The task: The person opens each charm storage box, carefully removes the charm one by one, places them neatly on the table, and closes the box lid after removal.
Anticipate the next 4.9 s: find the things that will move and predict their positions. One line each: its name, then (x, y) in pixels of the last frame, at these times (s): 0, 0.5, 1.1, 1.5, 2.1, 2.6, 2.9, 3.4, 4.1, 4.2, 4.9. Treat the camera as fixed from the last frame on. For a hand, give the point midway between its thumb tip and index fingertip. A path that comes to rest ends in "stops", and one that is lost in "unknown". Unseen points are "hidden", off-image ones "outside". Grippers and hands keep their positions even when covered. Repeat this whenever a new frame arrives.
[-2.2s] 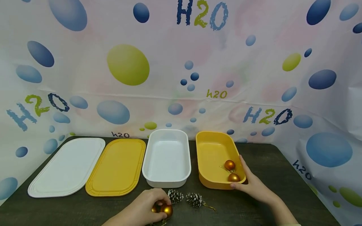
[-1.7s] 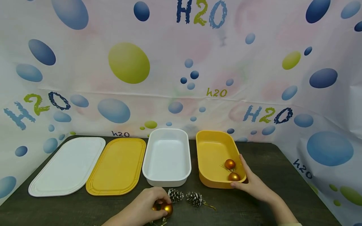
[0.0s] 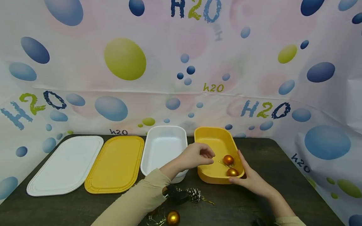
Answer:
gold ball ornament: (232, 173) (232, 173) (232, 172) (232, 172) (231, 164) (210, 174) (194, 190) (189, 209) (190, 214) (190, 214) (189, 211)
left hand: (214, 161) (226, 163) (233, 171) (232, 172) (230, 164) (210, 174) (196, 191) (190, 210) (191, 214) (192, 215) (191, 212)

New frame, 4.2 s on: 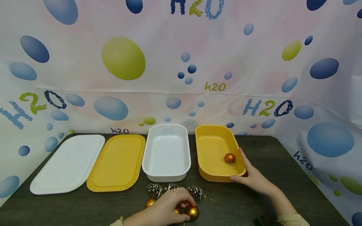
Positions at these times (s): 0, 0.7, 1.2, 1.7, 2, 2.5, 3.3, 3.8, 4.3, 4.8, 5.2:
gold ball ornament: (192, 213) (191, 209) (190, 206) (190, 204) stops
left hand: (193, 214) (193, 211) (193, 209) (192, 205) (192, 182) (210, 157) (233, 149) (230, 157) (230, 160) (231, 153) (229, 155)

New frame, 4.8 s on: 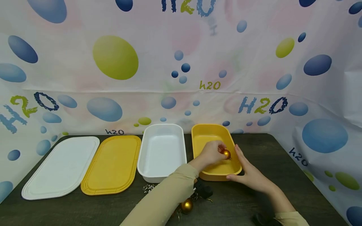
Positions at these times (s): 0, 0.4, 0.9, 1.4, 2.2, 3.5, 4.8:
orange ball ornament: (225, 154) (223, 155) (212, 190) (205, 203) (202, 206) stops
left hand: (227, 153) (225, 156) (215, 191) (207, 206) (203, 208) (148, 181) (78, 182)

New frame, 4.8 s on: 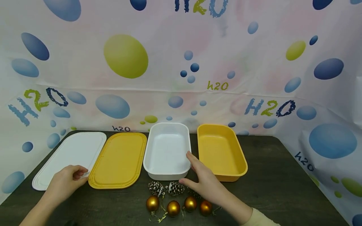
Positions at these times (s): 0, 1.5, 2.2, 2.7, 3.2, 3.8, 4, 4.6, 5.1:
white plastic lid: (71, 159) (85, 141) (94, 139) (113, 132) (146, 138) (158, 139) (158, 141) (164, 142) (167, 144)
left hand: (86, 176) (70, 163) (71, 156) (87, 153) (113, 158) (128, 160) (129, 155) (139, 152) (145, 152)
right hand: (182, 166) (184, 161) (184, 162) (185, 163) (183, 163) (178, 162) (181, 162) (189, 155) (191, 153)

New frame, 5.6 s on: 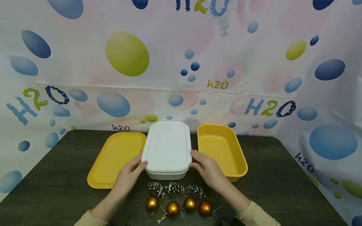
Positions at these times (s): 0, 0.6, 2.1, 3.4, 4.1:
white plastic lid: (167, 146) (166, 145) (166, 145) (155, 140) (155, 140)
yellow plastic lid: (118, 159) (118, 159) (118, 159) (117, 156) (115, 149)
left hand: (145, 155) (144, 157) (142, 157) (136, 182) (127, 175)
right hand: (190, 159) (189, 160) (190, 160) (237, 159) (238, 165)

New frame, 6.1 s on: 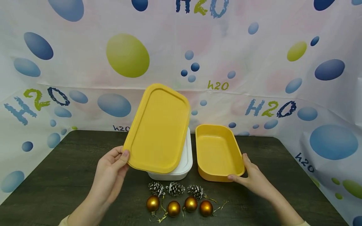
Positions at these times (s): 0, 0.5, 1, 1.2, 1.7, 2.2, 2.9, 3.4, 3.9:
yellow plastic lid: (158, 129) (184, 135) (197, 139) (199, 140) (204, 142) (211, 142) (218, 148) stops
left hand: (130, 150) (157, 154) (172, 155) (175, 156) (180, 153) (186, 150) (198, 158) (200, 159) (200, 162)
right hand: (236, 164) (233, 163) (222, 165) (221, 165) (227, 166) (235, 161) (243, 161) stops

